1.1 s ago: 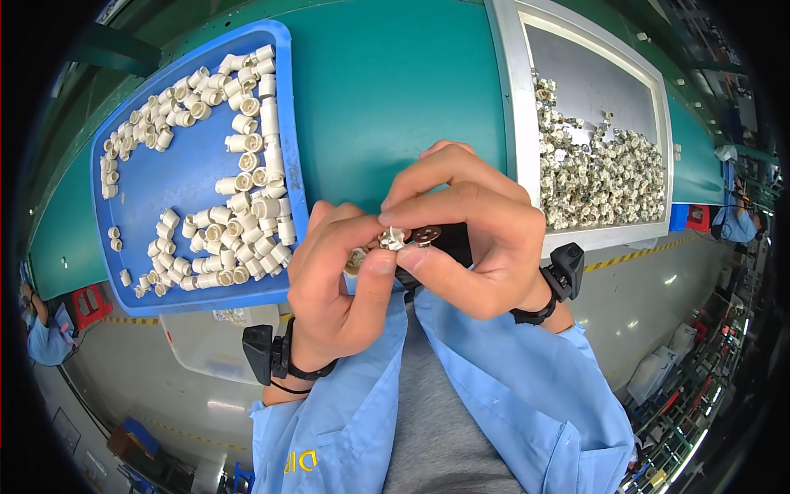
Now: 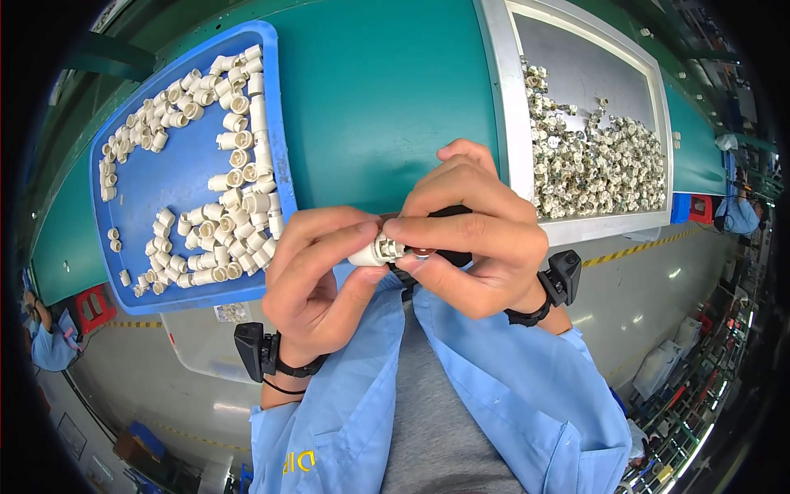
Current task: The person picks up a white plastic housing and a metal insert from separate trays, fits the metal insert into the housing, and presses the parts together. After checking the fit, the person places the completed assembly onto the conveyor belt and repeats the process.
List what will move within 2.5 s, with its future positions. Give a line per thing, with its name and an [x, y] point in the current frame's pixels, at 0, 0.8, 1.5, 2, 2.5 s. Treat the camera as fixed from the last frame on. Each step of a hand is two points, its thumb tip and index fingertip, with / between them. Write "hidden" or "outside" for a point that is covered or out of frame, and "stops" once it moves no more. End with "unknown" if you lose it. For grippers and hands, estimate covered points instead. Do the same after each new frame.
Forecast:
white plastic housing: [367, 253] [403, 271] [407, 283] [410, 279] [410, 275]
metal insert with white core: [390, 248] [419, 266] [427, 277] [431, 273] [428, 270]
left hand: [378, 266]/[369, 226] [402, 278]/[405, 251] [413, 289]/[418, 257] [415, 287]/[420, 255] [415, 286]/[421, 248]
right hand: [406, 254]/[401, 245] [421, 269]/[427, 252] [426, 291]/[436, 260] [430, 285]/[439, 253] [431, 276]/[437, 254]

